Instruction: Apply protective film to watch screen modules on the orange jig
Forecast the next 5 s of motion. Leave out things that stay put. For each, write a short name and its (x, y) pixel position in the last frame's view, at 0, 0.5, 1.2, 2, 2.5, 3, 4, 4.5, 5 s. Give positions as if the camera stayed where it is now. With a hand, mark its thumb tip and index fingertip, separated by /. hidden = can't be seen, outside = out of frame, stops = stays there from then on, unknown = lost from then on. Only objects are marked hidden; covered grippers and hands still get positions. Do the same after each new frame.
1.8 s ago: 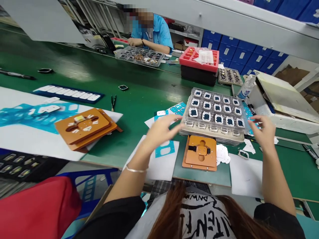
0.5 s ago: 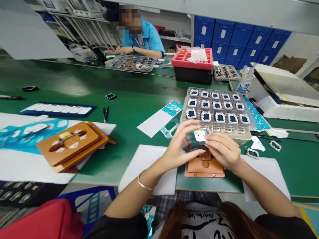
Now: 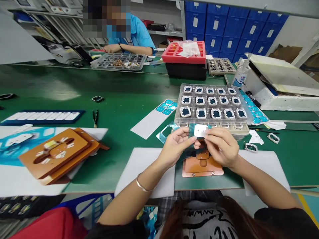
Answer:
blue backing strip, nearly empty: (178, 132) (177, 134) (172, 130) (72, 236) outside hidden hidden hidden hidden
white-backed protective film piece: (201, 131) (202, 138) (201, 151) (203, 155) (203, 155) (203, 155) hidden hidden hidden
white watch screen module: (229, 114) (229, 114) (229, 114) (228, 115) hidden hidden (201, 146) (203, 148) (202, 152)
left hand: (199, 139)/(195, 136) (201, 144)/(200, 143) (170, 119)/(166, 119) outside/(5, 217) outside (174, 227)/(187, 202) (206, 158)/(202, 131) (206, 158)/(199, 136) (170, 143)/(183, 125)
right hand: (207, 141)/(202, 139) (209, 138)/(209, 132) (204, 149)/(202, 150) (227, 120)/(227, 115) unknown

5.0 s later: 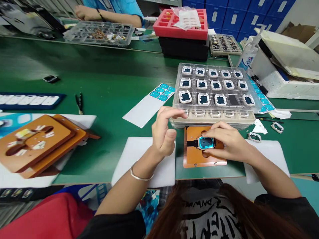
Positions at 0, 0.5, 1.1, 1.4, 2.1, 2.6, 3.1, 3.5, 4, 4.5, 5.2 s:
white-backed protective film piece: hidden hidden hidden hidden hidden (208, 142) (204, 148) (203, 153) (233, 141) (230, 140) hidden
white watch screen module: (206, 143) (205, 142) (205, 143) (205, 143) (206, 146) (211, 142) (205, 146) (205, 149) (198, 137) (197, 140) (204, 141)
left hand: (170, 133)/(185, 112) (170, 129)/(186, 114) (169, 125)/(185, 112) (136, 111)/(157, 107) (142, 111)/(164, 111) (210, 166)/(209, 130) (208, 172)/(207, 136) (208, 176)/(215, 145) (196, 160)/(193, 128) (192, 163)/(185, 149) (198, 159)/(196, 150)
right hand: (205, 149)/(201, 141) (203, 151)/(201, 141) (203, 153)/(201, 133) (189, 169)/(174, 137) (199, 144)/(194, 137) (220, 140)/(209, 132) (211, 145)/(209, 144) (207, 149)/(208, 147) (239, 137)/(242, 138) (232, 136)/(228, 139) (216, 149)/(211, 141)

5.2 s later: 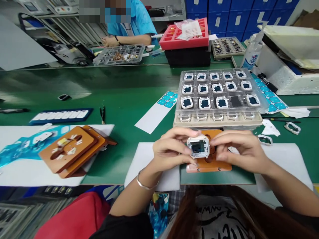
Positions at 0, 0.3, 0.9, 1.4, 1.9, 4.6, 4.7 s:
white watch screen module: (199, 147) (201, 145) (198, 143) (199, 144) (139, 114) (121, 89) (121, 89)
left hand: (196, 164)/(191, 156) (202, 163)/(198, 135) (202, 167)/(198, 134) (201, 166)/(196, 136) (142, 116)/(131, 114) (79, 117)/(76, 117) (79, 117)/(76, 116)
right hand: (215, 154)/(209, 146) (207, 160)/(208, 149) (207, 155)/(202, 138) (206, 153)/(198, 138) (211, 143)/(208, 139) unknown

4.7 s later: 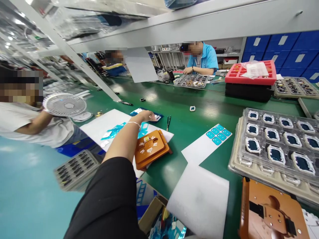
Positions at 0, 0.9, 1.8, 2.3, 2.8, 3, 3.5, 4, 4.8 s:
blue strip of white film pieces: (149, 115) (206, 153) (205, 162) (206, 163) (206, 163) (206, 173) (203, 171) (204, 170) (203, 153)
white-backed protective film piece: hidden (195, 175) (199, 193) (202, 194) (201, 192) (204, 208) (222, 220) (235, 227) (276, 212)
left hand: (156, 120)/(154, 118) (189, 179)/(196, 175) (199, 204)/(195, 186) (205, 201)/(191, 189) (207, 190)/(199, 189) (199, 192)/(199, 203) (216, 219)/(216, 210) (223, 223)/(219, 217) (189, 177)/(186, 167)

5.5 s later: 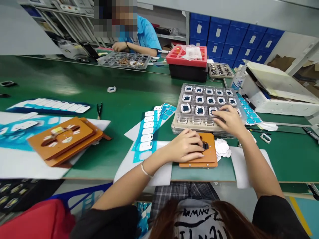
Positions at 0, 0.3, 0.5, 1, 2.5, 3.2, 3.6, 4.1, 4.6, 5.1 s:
white-backed protective film piece: (204, 145) (201, 146) (202, 146) (200, 148) hidden hidden hidden (191, 142) (191, 148) (195, 145)
white watch screen module: (213, 112) (214, 109) (217, 134) (208, 140) (192, 142) (196, 146) (198, 145) (188, 137) (187, 141) (189, 139)
left hand: (204, 155)/(205, 154) (193, 153)/(202, 151) (193, 154)/(202, 151) (191, 152)/(198, 152) (153, 124)/(173, 134) (146, 116)/(166, 130) (192, 155)/(188, 140) (193, 159)/(189, 132) (194, 163)/(194, 136) (195, 163)/(194, 134)
right hand: (214, 118)/(211, 114) (213, 115)/(211, 113) (209, 131)/(205, 129) (203, 148)/(203, 140) (182, 163)/(177, 128) (190, 145)/(185, 131) (196, 155)/(198, 142) (195, 140)/(195, 137) (193, 145)/(193, 145) (198, 145)/(199, 150)

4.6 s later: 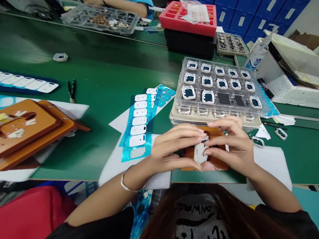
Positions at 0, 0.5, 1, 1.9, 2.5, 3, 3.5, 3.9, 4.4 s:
white-backed protective film piece: (201, 153) (208, 150) (232, 138) (231, 141) hidden hidden hidden hidden hidden
white watch screen module: (200, 152) (204, 150) (199, 143) (196, 141) (209, 152) (208, 153) (207, 155) (209, 159) (212, 159)
left hand: (204, 173)/(209, 141) (205, 171)/(209, 138) (198, 165)/(198, 139) (181, 152)/(193, 138) (202, 163)/(195, 163) (201, 159)/(191, 164) (206, 172)/(189, 168) (204, 171)/(188, 171) unknown
right hand: (203, 148)/(203, 148) (212, 151)/(213, 157) (232, 135)/(235, 136) (236, 141)/(233, 139) (215, 155)/(212, 148) (216, 154)/(209, 149) (214, 152)/(208, 142) (219, 154)/(211, 151) (219, 157)/(213, 159)

